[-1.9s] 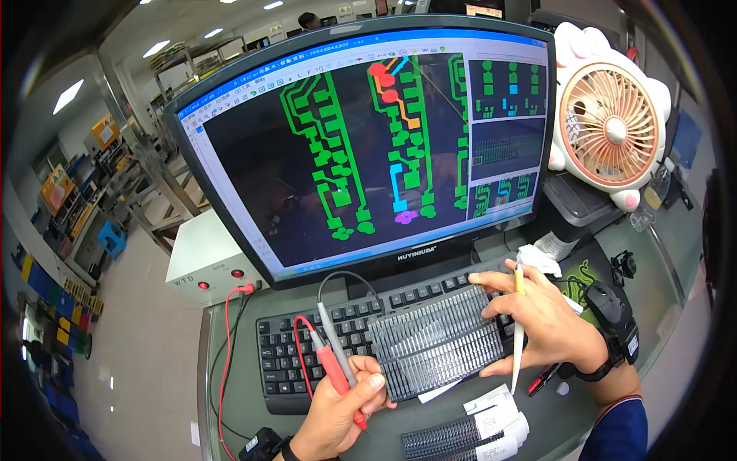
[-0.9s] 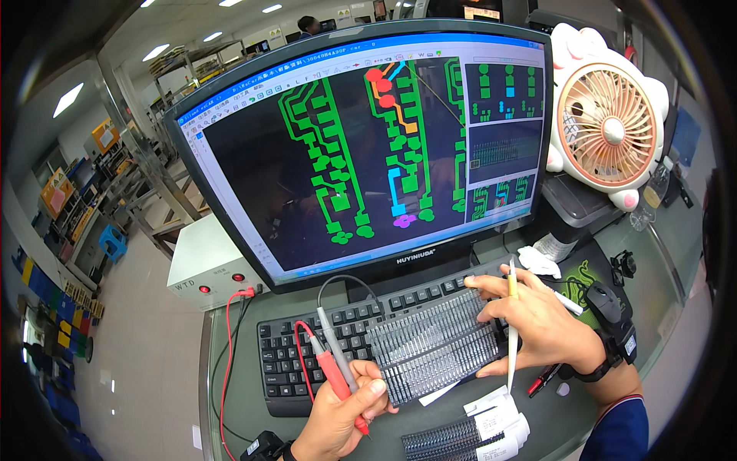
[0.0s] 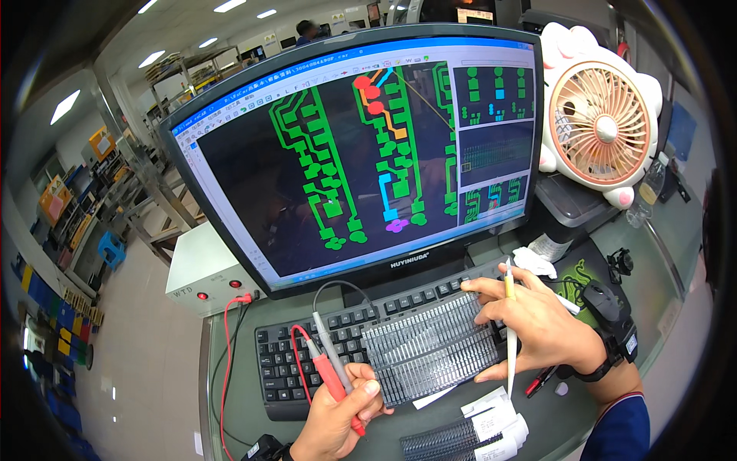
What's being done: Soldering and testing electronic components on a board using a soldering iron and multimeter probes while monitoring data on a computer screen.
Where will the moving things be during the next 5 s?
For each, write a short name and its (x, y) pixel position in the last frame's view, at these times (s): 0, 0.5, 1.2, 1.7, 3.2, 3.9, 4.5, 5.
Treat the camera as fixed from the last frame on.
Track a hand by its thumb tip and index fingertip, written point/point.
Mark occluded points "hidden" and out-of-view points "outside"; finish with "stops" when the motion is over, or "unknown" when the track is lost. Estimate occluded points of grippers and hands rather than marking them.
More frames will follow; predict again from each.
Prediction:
dark ribbed circuit board panel: (431, 348) (430, 348) (431, 346) (430, 347) (472, 407) (464, 416) (413, 425) (384, 429)
red test probe: (333, 385) (332, 385) (333, 386) (332, 385) (393, 434) (389, 444) (368, 459) (357, 457)
gray test probe: (330, 350) (330, 353) (332, 354) (332, 352) (398, 403) (392, 413) (364, 429) (355, 431)
white craft knife with yellow grip: (511, 325) (507, 329) (508, 327) (509, 324) (639, 263) (639, 286) (483, 437) (468, 425)
small black magnifying loupe: (620, 264) (620, 264) (620, 264) (620, 264) (615, 258) (607, 254) outside outside
left hand: (376, 383)/(372, 375) (372, 383)/(368, 374) (374, 383)/(369, 377) (375, 384)/(372, 375) (422, 437)/(418, 420) (431, 446)/(425, 429) (400, 458)/(413, 446) outside
right hand: (481, 378)/(485, 319) (479, 376)/(484, 322) (478, 372)/(483, 322) (477, 373)/(484, 320) (629, 251)/(624, 243) (613, 265)/(617, 262) (460, 440)/(468, 433) (459, 425)/(464, 413)

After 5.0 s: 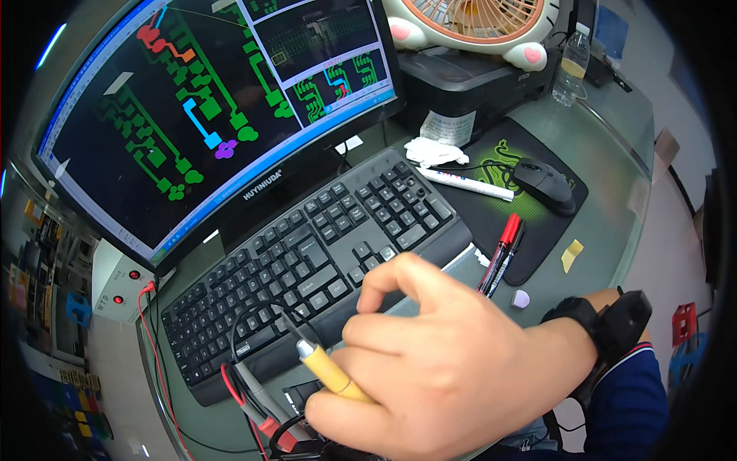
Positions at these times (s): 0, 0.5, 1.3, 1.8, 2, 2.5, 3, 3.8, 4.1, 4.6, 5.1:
dark ribbed circuit board panel: (302, 395) hidden hidden hidden hidden (326, 409) hidden hidden hidden (321, 393) (307, 408)
red test probe: (280, 434) (265, 449) (255, 450) (258, 452) (259, 453) (262, 454) (263, 447) (269, 442) (271, 440) (275, 434) (276, 440)
gray test probe: (267, 403) (245, 415) (238, 416) (228, 421) (227, 423) (236, 414) (242, 411) (249, 404) (252, 401) (266, 399) (259, 401)
white craft knife with yellow grip: (344, 388) (342, 417) (318, 431) (319, 435) (319, 436) (320, 440) (312, 433) (299, 423) (339, 406) (372, 406) (356, 408)
small black magnifying loupe: (311, 445) (293, 441) hidden hidden hidden hidden hidden hidden (290, 453) outside outside
left hand: (337, 457)/(346, 437) (323, 446)/(341, 432) (323, 441)/(344, 430) (322, 438)/(346, 429) (320, 440)/(345, 431) (316, 445)/(342, 436) (314, 449)/(343, 440) (316, 444)/(344, 438) (315, 452)/(346, 445) outside/(344, 439) (322, 457)/(346, 432)
right hand: (332, 388)/(325, 370) (323, 429)/(323, 404) (346, 414)/(354, 395) (360, 406)/(367, 389) (359, 406)/(366, 389) (347, 412)/(354, 395) unknown

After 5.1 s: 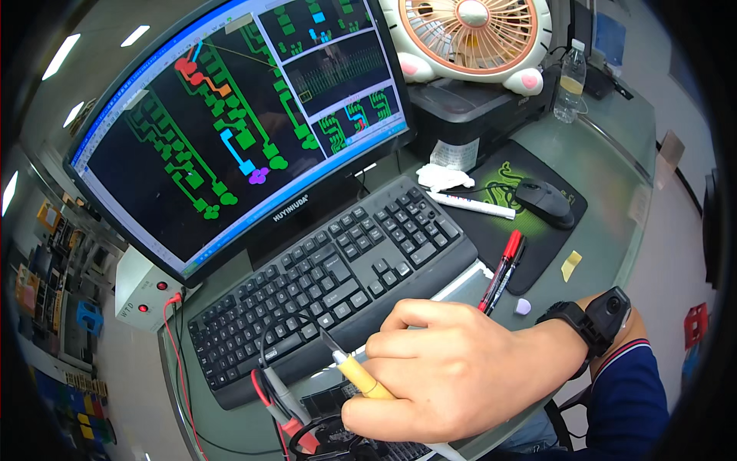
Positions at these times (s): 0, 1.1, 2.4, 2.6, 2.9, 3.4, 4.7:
dark ribbed circuit board panel: (330, 408) (366, 363) (359, 352) (380, 409) (384, 416) (370, 438) (370, 438)
red test probe: (302, 436) (300, 417) (281, 394) (229, 406) (246, 408) (297, 426) (282, 439)
gray test probe: (288, 400) (286, 383) (258, 352) (192, 375) (243, 391) (313, 412) (398, 403)
white craft knife with yellow grip: (380, 394) (563, 189) (429, 294) (426, 350) (403, 370) (370, 399) (410, 415)
small black magnifying loupe: (328, 444) (541, 167) (548, 166) stops
left hand: (344, 449)/(366, 430) (330, 415)/(315, 395) (293, 377)/(298, 377) (212, 375)/(232, 391) (236, 386)/(272, 406) (304, 425)/(337, 437) (327, 447)/(303, 435)
right hand: (375, 400)/(374, 397) (555, 180)/(562, 179) (373, 312)/(368, 297) (376, 374)/(370, 360) (380, 386)/(370, 363) (294, 406)/(310, 407) (367, 426)/(381, 412)

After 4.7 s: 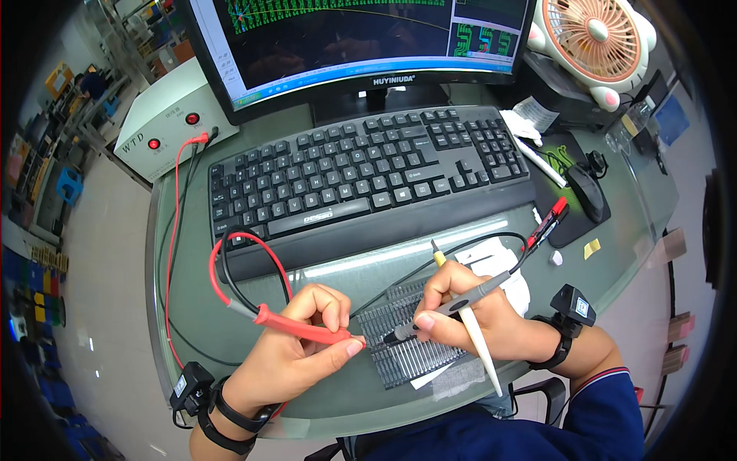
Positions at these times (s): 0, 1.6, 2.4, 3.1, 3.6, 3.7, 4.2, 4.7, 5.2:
red test probe: (303, 330) (305, 334) (315, 337) (320, 338) (311, 338) stops
gray test probe: (458, 303) hidden (442, 312) (447, 313) (460, 307) (461, 310) stops
left hand: (360, 348)/(334, 327) (360, 351)/(335, 333) (364, 349)/(339, 338) stops

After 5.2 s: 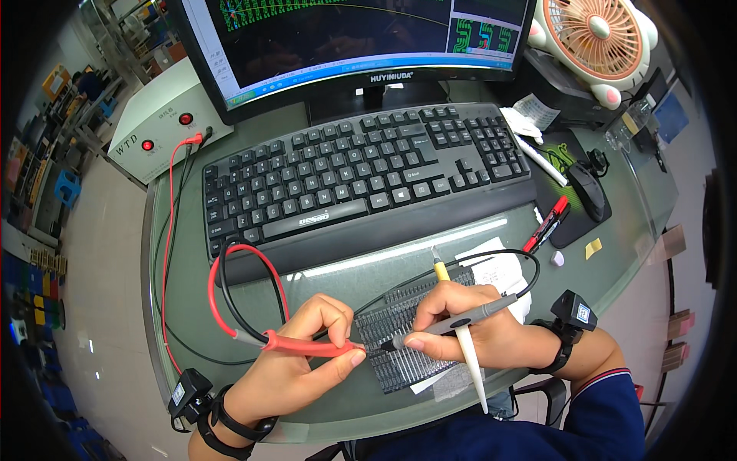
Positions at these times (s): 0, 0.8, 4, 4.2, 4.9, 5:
red test probe: (307, 346) (308, 346) hidden (306, 341) (332, 331) (330, 331)

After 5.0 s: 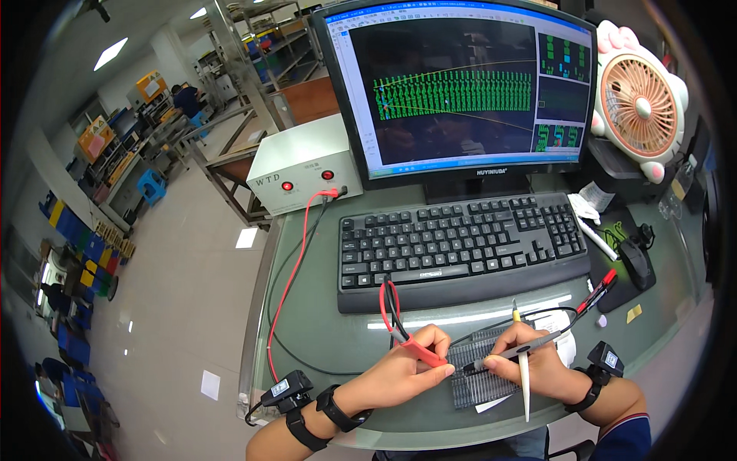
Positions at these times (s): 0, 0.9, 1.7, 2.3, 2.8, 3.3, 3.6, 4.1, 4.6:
red test probe: (426, 355) (413, 326) (323, 178) (309, 172) (319, 168) (316, 178) (326, 210) (384, 296) (440, 314)
gray test probe: (516, 352) (517, 340) (517, 323) (503, 332) (511, 333) (508, 332) (509, 319) (508, 316) (474, 276)
white craft knife with yellow grip: (524, 363) (534, 354) (529, 340) (513, 348) (517, 351) (515, 348) (513, 339) (514, 333) (491, 305)
left hand: (455, 372)/(436, 360) (444, 358)/(433, 347) (328, 191)/(310, 162) (314, 183)/(305, 161) (329, 182)/(314, 159) (324, 183)/(311, 168) (337, 209)/(327, 206) (393, 260)/(405, 297) (466, 310)/(461, 325)
right hand: (485, 366)/(497, 355) (496, 347)/(505, 342) (494, 329)/(504, 330) (480, 345)/(487, 346) (485, 348)/(493, 349) (483, 346)/(490, 347) (482, 337)/(488, 339) (482, 334)/(488, 332) (469, 300)/(467, 294)

